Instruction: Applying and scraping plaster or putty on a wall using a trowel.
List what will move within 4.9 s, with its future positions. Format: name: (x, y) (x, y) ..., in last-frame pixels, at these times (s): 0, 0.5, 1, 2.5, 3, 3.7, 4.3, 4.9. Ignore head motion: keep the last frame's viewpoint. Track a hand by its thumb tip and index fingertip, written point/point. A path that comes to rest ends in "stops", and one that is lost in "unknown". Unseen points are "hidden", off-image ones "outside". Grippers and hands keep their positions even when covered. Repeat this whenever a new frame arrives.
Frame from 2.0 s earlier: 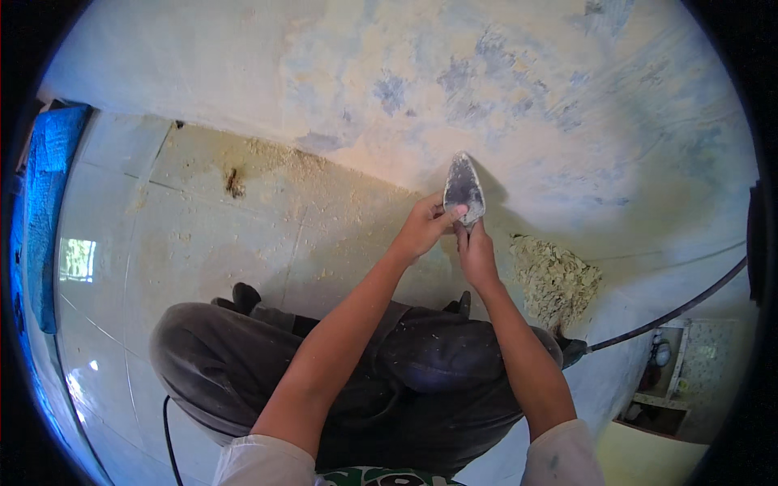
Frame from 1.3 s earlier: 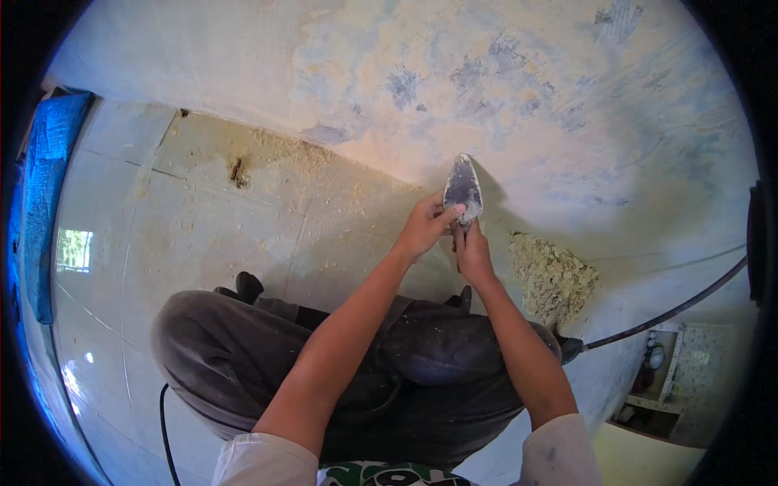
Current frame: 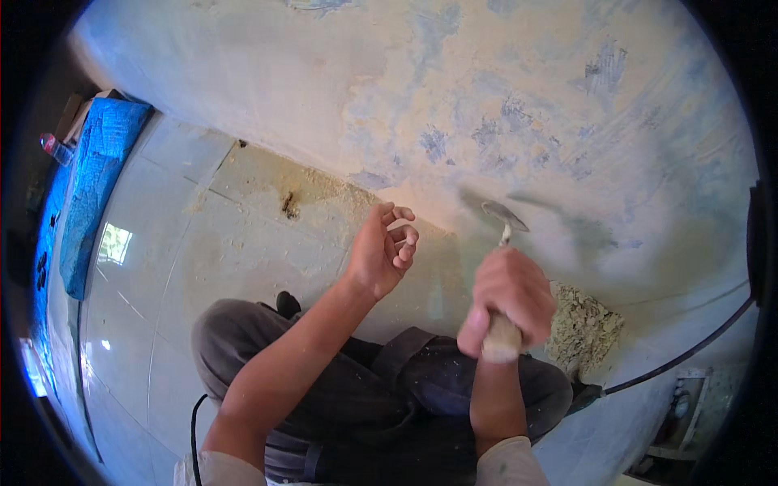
pointed metal trowel with wooden handle: (506, 231) (509, 210) (517, 214) (500, 201) (487, 207) stops
left hand: (394, 204)/(409, 215) (399, 220)/(412, 228) (395, 223)/(411, 233) (398, 229)/(413, 238) (400, 230)/(416, 239) stops
right hand: (477, 307)/(488, 303) (467, 297)/(479, 299) (473, 292)/(487, 294) (461, 287)/(473, 294) (447, 291)/(460, 295) (453, 293)/(467, 296) (465, 289)/(477, 293) (462, 280)/(470, 286)

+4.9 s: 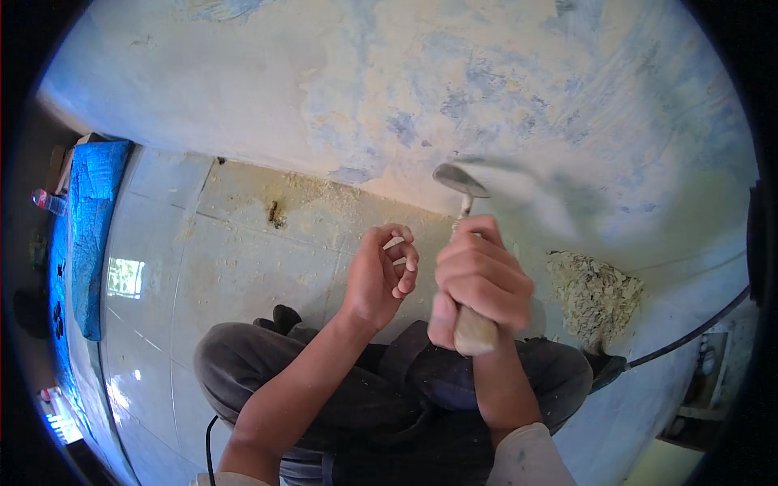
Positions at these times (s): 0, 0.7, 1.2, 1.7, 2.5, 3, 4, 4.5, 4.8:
pointed metal trowel with wooden handle: (467, 194) (471, 190) (480, 189) (465, 194) (459, 196) (444, 198) (444, 196) (442, 204) (453, 201)
right hand: (442, 286)/(455, 289) (451, 285)/(466, 291) (451, 290)/(466, 293) (438, 288)/(454, 293) (440, 264)/(454, 274) (407, 285)/(419, 294) (414, 276)/(429, 286) (416, 285)/(430, 297) (421, 272)/(434, 281)

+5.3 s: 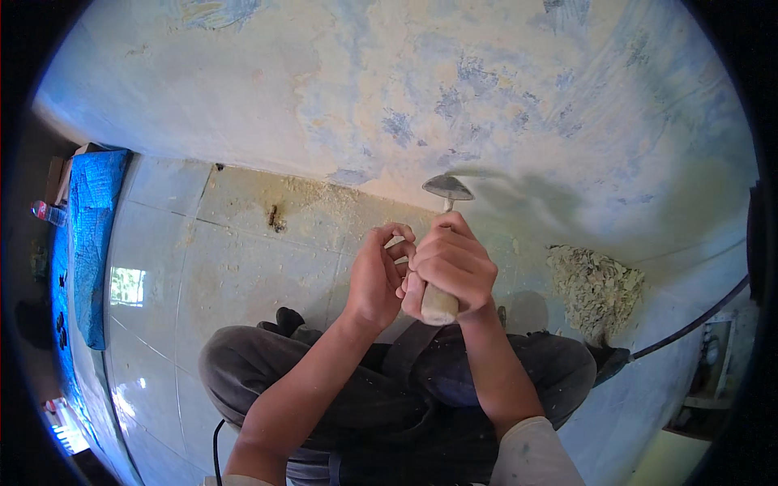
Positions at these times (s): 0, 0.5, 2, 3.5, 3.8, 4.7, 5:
pointed metal trowel with wooden handle: (449, 198) (433, 187) (433, 188) (430, 213) (416, 207) (414, 172) (415, 170)
left hand: (385, 227)/(407, 234) (384, 227)/(408, 233) (387, 230)/(410, 236) (443, 249)/(434, 232) (416, 235)/(418, 227) (415, 219)/(409, 195) (414, 219)/(412, 196)
right hand: (419, 272)/(432, 280) (406, 284)/(420, 290) (400, 283)/(419, 295) (428, 277)/(427, 258) (418, 248)/(401, 248) (412, 226)/(398, 235) (414, 225)/(401, 237)

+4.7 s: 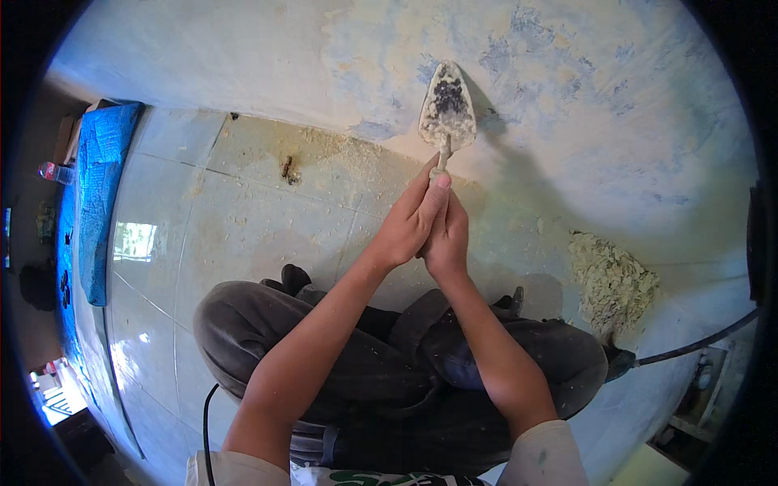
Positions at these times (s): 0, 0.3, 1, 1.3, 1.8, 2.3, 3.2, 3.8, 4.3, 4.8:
pointed metal trowel with wooden handle: (446, 129) (448, 127) (444, 132) (456, 122) (446, 143) (440, 133) (443, 137) (441, 133) (435, 148) (421, 142)
left hand: (444, 179)/(438, 154) (443, 179)/(441, 156) (443, 179)/(443, 157) (444, 180)/(444, 153) (441, 189)/(442, 179) (441, 187)/(453, 188) (456, 200)/(456, 201) (454, 196)/(455, 201) (450, 202)/(452, 207) (441, 195)/(446, 202)
right hand: (440, 186)/(422, 195) (442, 186)/(425, 198) (438, 188)/(419, 208) (439, 187)/(427, 186) (435, 196)/(441, 186) (437, 188)/(443, 179) (433, 194)/(444, 187) (434, 194)/(442, 191) (430, 198)/(441, 190) (421, 194)/(435, 183)

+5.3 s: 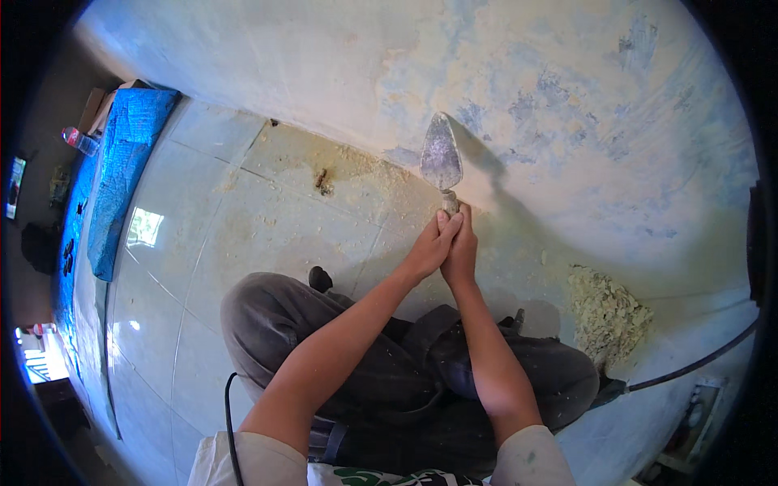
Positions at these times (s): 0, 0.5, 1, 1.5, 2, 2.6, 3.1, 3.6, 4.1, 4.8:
pointed metal trowel with wooden handle: (444, 170) (462, 162) (443, 163) (447, 163) (452, 162) (456, 163) (455, 162) (454, 162) (452, 164) (457, 160)
left hand: (458, 215)/(462, 221) (466, 211)/(466, 212) (450, 202)/(457, 207) (451, 198)/(460, 202) (454, 197)/(466, 211) (456, 197)/(468, 206) (456, 198)/(466, 199) (450, 192)/(433, 185) (454, 198)/(427, 157) (457, 195)/(433, 153)
right hand: (444, 213)/(456, 203) (458, 213)/(460, 206) (447, 213)/(452, 199) (450, 208)/(452, 196) (453, 205)/(453, 194) (459, 208)/(456, 197) (457, 208)/(457, 195) (457, 207)/(455, 194) (452, 211)/(454, 195) (460, 206)/(462, 189)

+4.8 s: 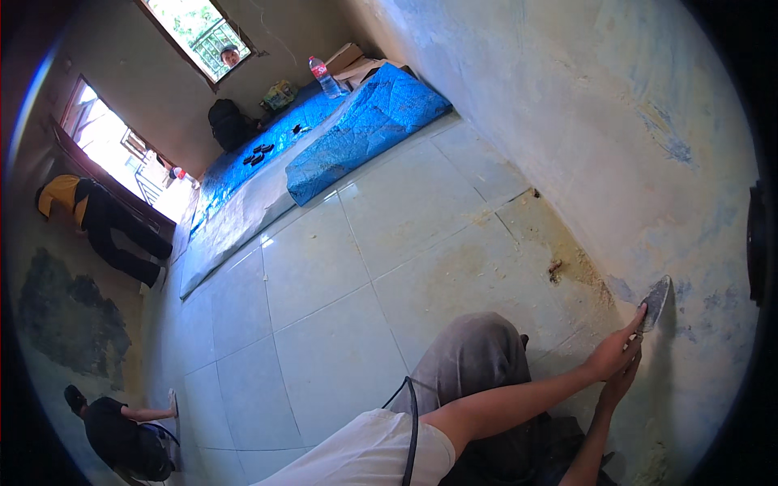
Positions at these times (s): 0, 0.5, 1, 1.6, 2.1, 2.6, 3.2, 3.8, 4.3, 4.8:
pointed metal trowel with wooden handle: (649, 315) (641, 310) (636, 310) (636, 310) (644, 309) (648, 308) (660, 333) (620, 319) (635, 353) (676, 383)
left hand: (636, 343)/(641, 301) (627, 349)/(635, 306) (623, 347)/(634, 299) (617, 346)/(632, 299) (626, 347)/(636, 299) (627, 342)/(637, 298) (639, 353)/(652, 302) (659, 350)/(671, 353) (654, 326)/(663, 312) (669, 305)/(680, 301)
right hand: (630, 352)/(636, 339) (622, 351)/(624, 342) (620, 347)/(614, 344) (619, 348)/(611, 345) (623, 345)/(616, 338) (620, 347)/(618, 338) (634, 351)/(631, 341) (611, 351)/(610, 349) (613, 367)/(616, 371) (646, 393)/(644, 401)

